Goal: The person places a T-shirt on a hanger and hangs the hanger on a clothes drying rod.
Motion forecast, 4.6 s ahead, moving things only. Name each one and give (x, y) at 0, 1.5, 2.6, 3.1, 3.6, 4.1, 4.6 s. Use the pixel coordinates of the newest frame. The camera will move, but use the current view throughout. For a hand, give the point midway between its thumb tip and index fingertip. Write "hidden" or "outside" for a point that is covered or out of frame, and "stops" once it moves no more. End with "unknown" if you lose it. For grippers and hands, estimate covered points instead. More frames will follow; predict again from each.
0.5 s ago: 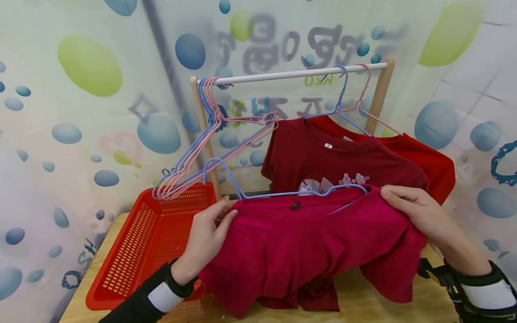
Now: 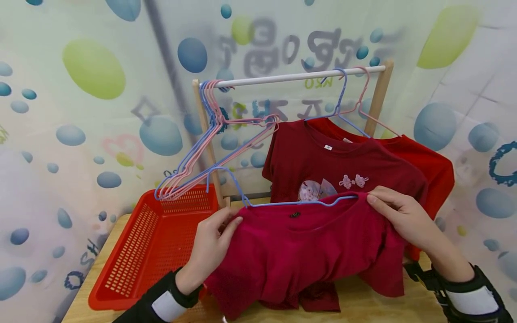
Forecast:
magenta T-shirt: (303, 253) (292, 267) (292, 268) (294, 270) (296, 272) stops
blue wire hanger: (263, 205) (266, 215) (275, 216) (276, 217) (277, 217) (280, 217) (283, 218)
left hand: (249, 217) (260, 221) (267, 223) (272, 223) (273, 223) (276, 223) (279, 224)
right hand: (371, 202) (340, 220) (328, 223) (321, 223) (316, 223) (313, 223) (310, 224)

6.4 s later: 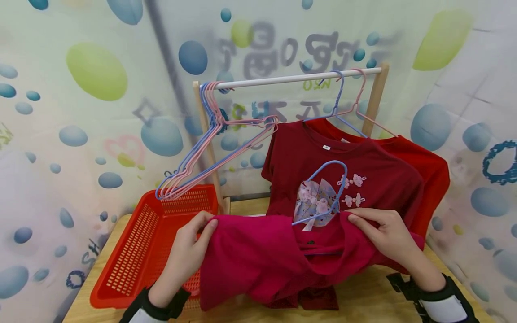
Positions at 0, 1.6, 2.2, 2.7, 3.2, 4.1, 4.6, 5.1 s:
magenta T-shirt: (301, 265) (287, 265) (289, 257) (291, 259) (286, 264) (287, 266) (290, 263) (288, 269)
blue wire hanger: (331, 213) (287, 203) (274, 200) (279, 203) (285, 208) (284, 210) (281, 211) (292, 216)
left hand: (225, 227) (243, 228) unknown
right hand: (354, 217) (349, 215) (380, 221) (393, 232) (349, 222) (363, 223) (392, 231) (356, 232)

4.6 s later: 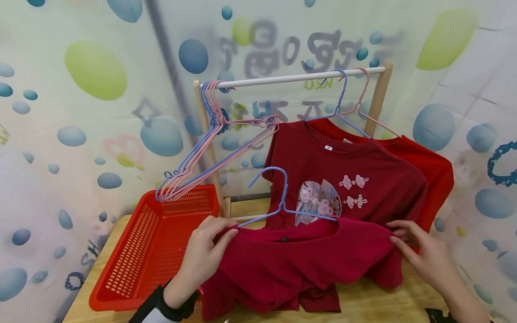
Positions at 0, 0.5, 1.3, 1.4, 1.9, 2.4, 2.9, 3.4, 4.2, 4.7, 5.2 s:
magenta T-shirt: (292, 265) (290, 272) (300, 263) (302, 261) (309, 256) (314, 252) (318, 233) (320, 213) (315, 190) stops
blue wire hanger: (283, 212) (294, 218) (323, 211) (329, 210) (347, 203) (339, 203) (350, 180) (354, 153) (343, 113) (338, 103) (332, 104)
left hand: (245, 230) (253, 233) (237, 246) (236, 246) (231, 241) (231, 232) (240, 231) (238, 227) stops
right hand: (395, 232) (360, 234) (386, 227) (391, 226) (409, 225) (407, 235) (409, 226) (400, 207) (383, 160) (376, 146) (376, 140)

